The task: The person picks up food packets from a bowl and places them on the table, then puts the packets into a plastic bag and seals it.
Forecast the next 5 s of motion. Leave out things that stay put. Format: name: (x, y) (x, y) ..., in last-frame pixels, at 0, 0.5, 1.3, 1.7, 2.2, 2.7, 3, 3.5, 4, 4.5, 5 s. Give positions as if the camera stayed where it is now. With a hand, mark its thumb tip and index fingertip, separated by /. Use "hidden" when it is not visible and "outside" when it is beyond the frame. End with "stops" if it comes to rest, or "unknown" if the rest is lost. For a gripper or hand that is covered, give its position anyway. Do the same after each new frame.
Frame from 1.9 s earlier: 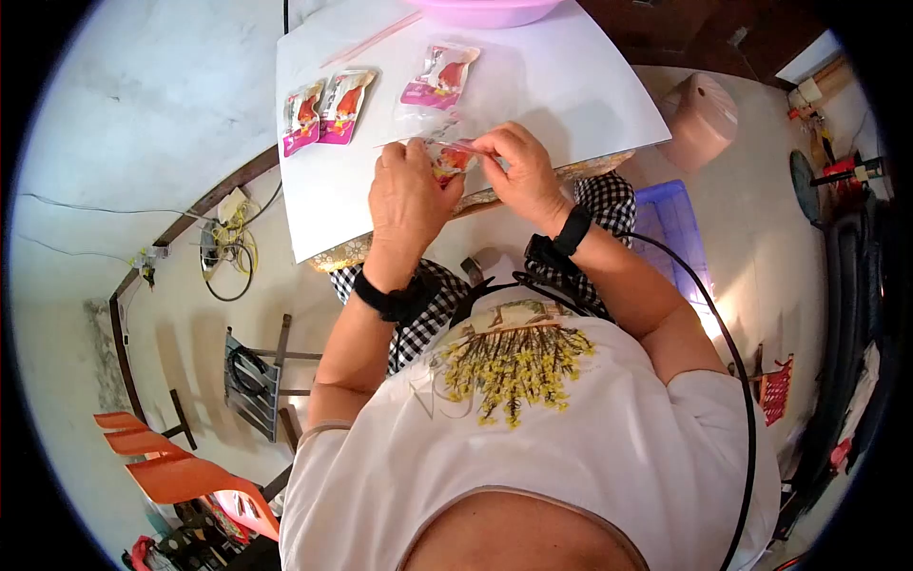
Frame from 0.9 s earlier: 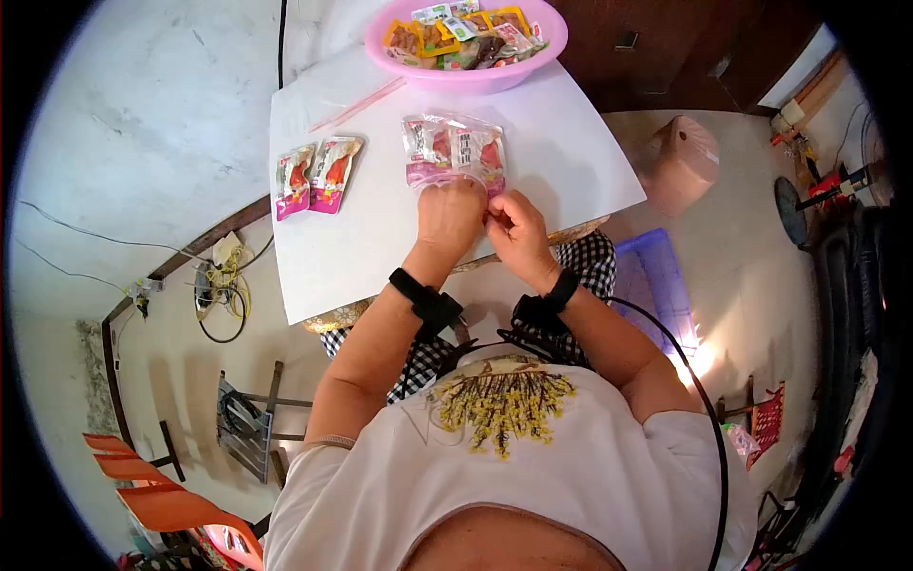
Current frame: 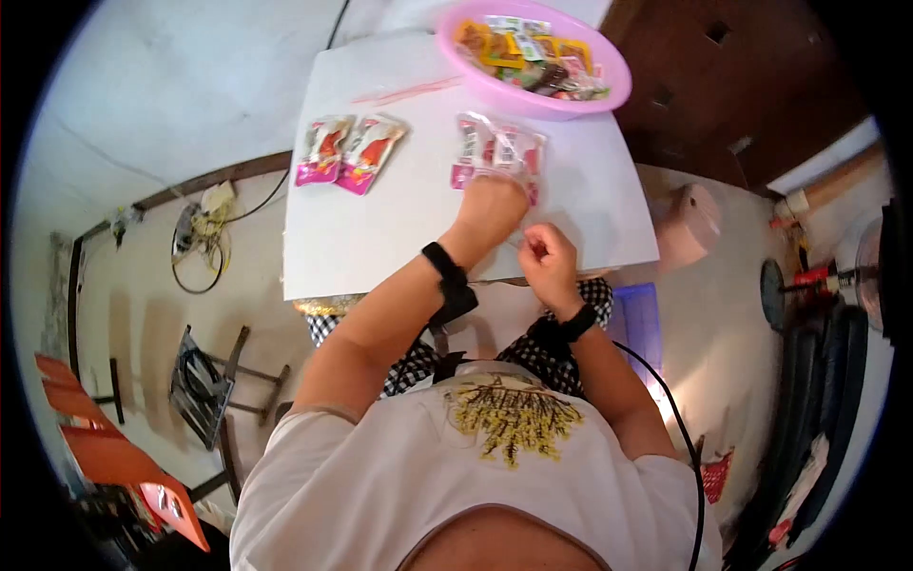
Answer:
pink and white snack packet: (324, 150) (324, 150) (337, 212) (449, 240) (484, 154) (482, 152) (482, 152) (482, 152) (482, 152) (482, 152) hidden
pink and white snack packet: (371, 153) (371, 153) (371, 153) (371, 153) (371, 153) (371, 153) (371, 153) (370, 161) (389, 279) (486, 216) (498, 156)
left hand: (510, 205)/(508, 203) (370, 159)/(366, 157) (318, 221)/(324, 220) (426, 252)/(438, 239) (462, 186)/(456, 164) (466, 207)/(475, 200) (373, 167)/(353, 149) (372, 171)/(367, 163) (372, 294)/(377, 275) (467, 238)/(476, 224) (513, 191)/(516, 170)
right hand: (525, 244)/(528, 235) (522, 246)/(521, 237) (511, 230)/(515, 226) (506, 224)/(509, 220) (501, 246)/(504, 241) (505, 246)/(505, 241) (503, 243)/(507, 241) (504, 245)/(508, 242) (513, 231)/(516, 226) (511, 239)/(512, 231) (516, 250)/(519, 242)

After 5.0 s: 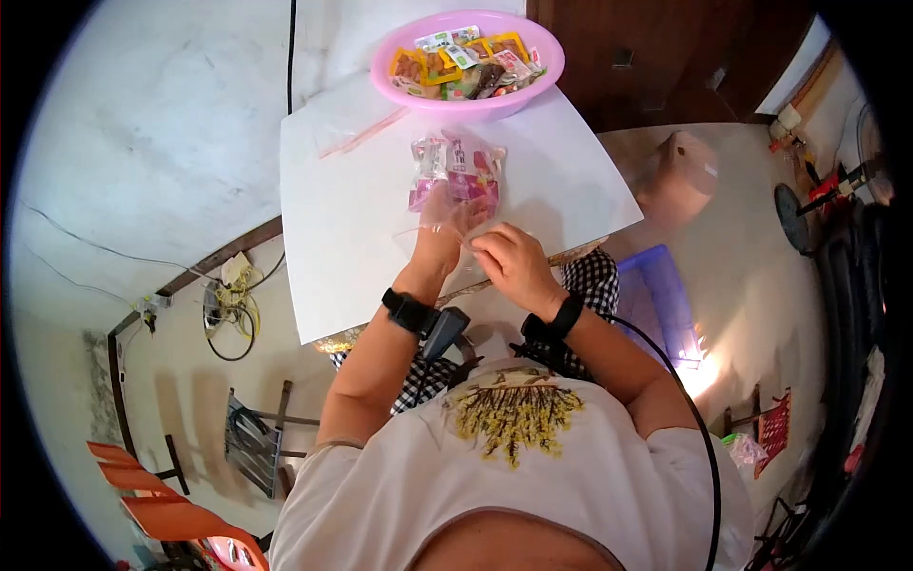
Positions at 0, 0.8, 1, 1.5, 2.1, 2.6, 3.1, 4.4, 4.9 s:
clear zip bag with red seal: (452, 188) (441, 201) (431, 202) (404, 206) (392, 226) (385, 239) (380, 242) (395, 228) (408, 231)
left hand: (466, 199)/(466, 179) (389, 245)/(387, 242) (375, 225)/(372, 219) (325, 198)/(323, 194) (315, 197)/(316, 199) (319, 198)/(321, 202) (330, 201)/(330, 181) (313, 182)/(321, 190) (377, 182)/(362, 156)
right hand: (479, 253)/(479, 245) (495, 255)/(494, 248) (500, 201)/(507, 196) (473, 144)/(491, 139) (459, 151)/(446, 128) (356, 192)/(366, 180) (341, 196)/(354, 187) (451, 138)/(450, 147) (428, 139)/(427, 150)

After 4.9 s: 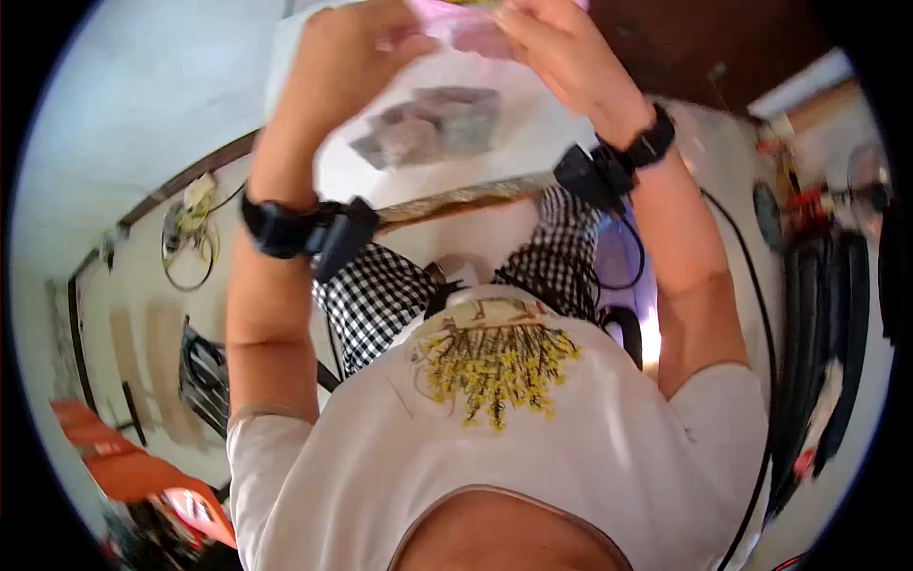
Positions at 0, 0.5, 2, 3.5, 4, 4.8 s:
clear zip bag with red seal: (435, 97) (693, 198) hidden hidden hidden hidden
clear zip bag with red seal: hidden hidden hidden (339, 21) (330, 20) (471, 64)
left hand: (416, 37)/(399, 14) (456, 85)/(450, 73) (477, 176)/(489, 147) (359, 116)/(342, 87) (358, 116)/(341, 87) (364, 122)/(349, 89)
right hand: (482, 6)/(475, 18) (776, 141)/(768, 151) (581, 349)/(583, 345) (371, 26)/(376, 29) (359, 24)/(362, 26) (481, 122)/(481, 122)

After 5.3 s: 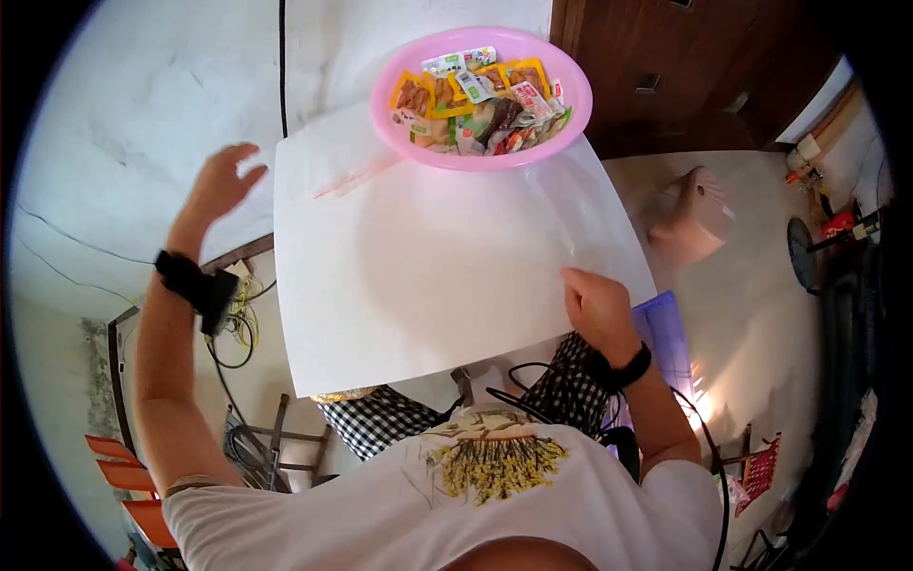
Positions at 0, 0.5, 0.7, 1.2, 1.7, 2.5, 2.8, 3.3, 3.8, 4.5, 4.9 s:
clear zip bag with red seal: (521, 228) (536, 274) (482, 268) (368, 256) (328, 264) (311, 149) (337, 145) (342, 160) (359, 175) stops
stack of clear zip bags: (342, 150) (342, 150) (342, 150) (342, 150) (342, 150) (342, 150) (342, 150) (350, 161) (362, 179) stops
left hand: (259, 168)/(253, 150) (332, 219)/(323, 195) (326, 258)/(303, 231) (442, 327)/(443, 267) (376, 272)/(375, 253) (304, 88)/(302, 78) (366, 153)/(354, 132) (363, 180)/(361, 177) (299, 341)/(271, 324) (286, 346)/(294, 344) (285, 345)/(290, 344)
right hand: (569, 289)/(563, 277) (600, 286)/(608, 256) (597, 144)/(597, 125) (501, 99)/(510, 89) (492, 145)/(496, 137) (641, 259)/(640, 250) (635, 283)/(636, 275) (618, 279)/(620, 254) (628, 259)/(635, 249) (621, 263)/(620, 253) (622, 265)/(621, 259)

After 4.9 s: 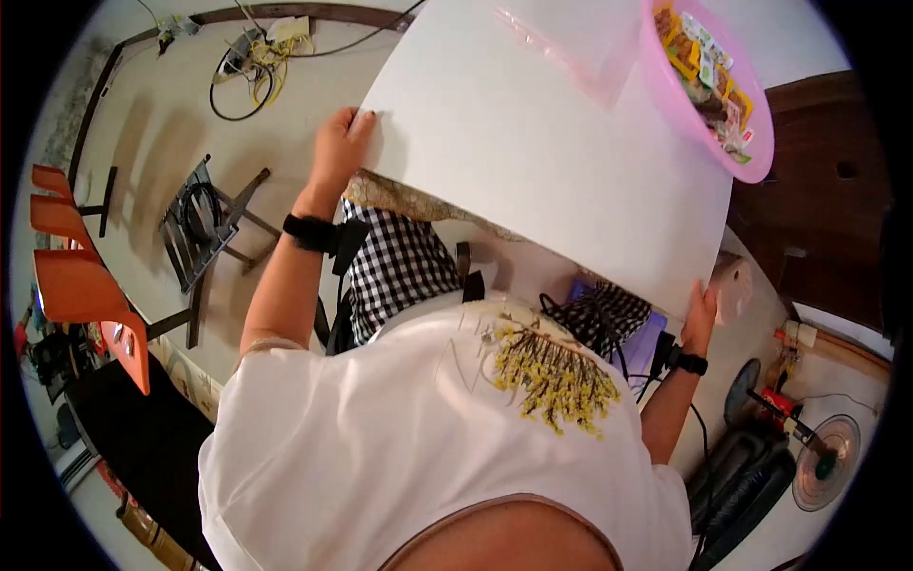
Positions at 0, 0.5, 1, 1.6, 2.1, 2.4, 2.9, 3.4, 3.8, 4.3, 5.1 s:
clear zip bag with red seal: (584, 30) (584, 30) (584, 30) (584, 30) (584, 30) (584, 30) (584, 30) (584, 30) (584, 30) (584, 30) outside
stack of clear zip bags: (585, 35) (585, 35) (585, 35) (585, 35) (585, 35) (585, 35) (585, 35) (585, 35) (585, 35) (585, 35) outside
yellow snack packet: (671, 27) (671, 27) (671, 27) (671, 27) (671, 27) (671, 27) (671, 27) (671, 27) (675, 26) (711, 13) (646, 174)
left hand: (371, 115)/(370, 118) (380, 121)/(371, 97) (380, 151)/(394, 99) (380, 143)/(398, 108) (382, 151)/(394, 103) (373, 116)/(372, 59) (587, 131)/(581, 74) (583, 135)/(578, 79) (586, 133)/(577, 78) (585, 130)/(578, 79) (582, 46)/(585, 28)
right hand: (697, 282)/(695, 276) (692, 275)/(720, 266) (575, 244)/(603, 200) (600, 246)/(623, 214) (581, 254)/(602, 206) (560, 258)/(595, 198) (809, 191)/(811, 177) (679, 14)/(672, 17) (664, 24)/(665, 26) (730, 30)/(724, 14) (660, 214)/(649, 190)

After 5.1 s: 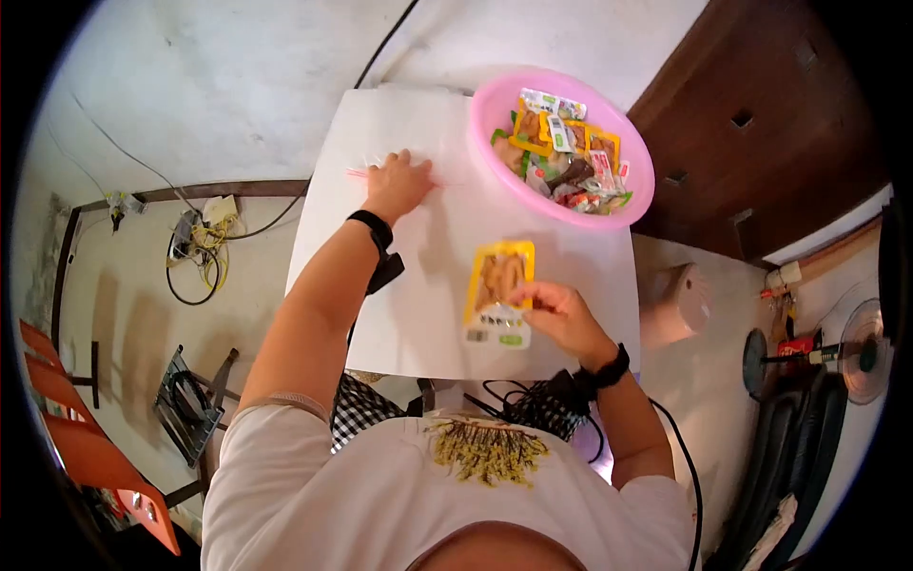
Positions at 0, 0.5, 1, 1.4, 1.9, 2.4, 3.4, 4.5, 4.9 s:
yellow snack packet: (499, 291) (458, 284) (419, 243) stops
yellow snack packet: (566, 136) (566, 136) (566, 136) (557, 130) (586, 117) (465, 237) (469, 249) stops
yellow snack packet: hidden hidden hidden hidden hidden (550, 142) (565, 121) (522, 260) (508, 260)
left hand: (427, 187)/(426, 166) (461, 296)/(454, 244) (411, 257)/(415, 221) (406, 253)/(410, 221) stops
right hand: (526, 318)/(508, 303) (499, 302)/(490, 275) (575, 136)/(577, 113) (568, 146)/(570, 134) (626, 94)/(613, 87) (497, 248)/(475, 234) (566, 122)/(566, 118) (529, 230)/(525, 225) (518, 267)/(518, 244)

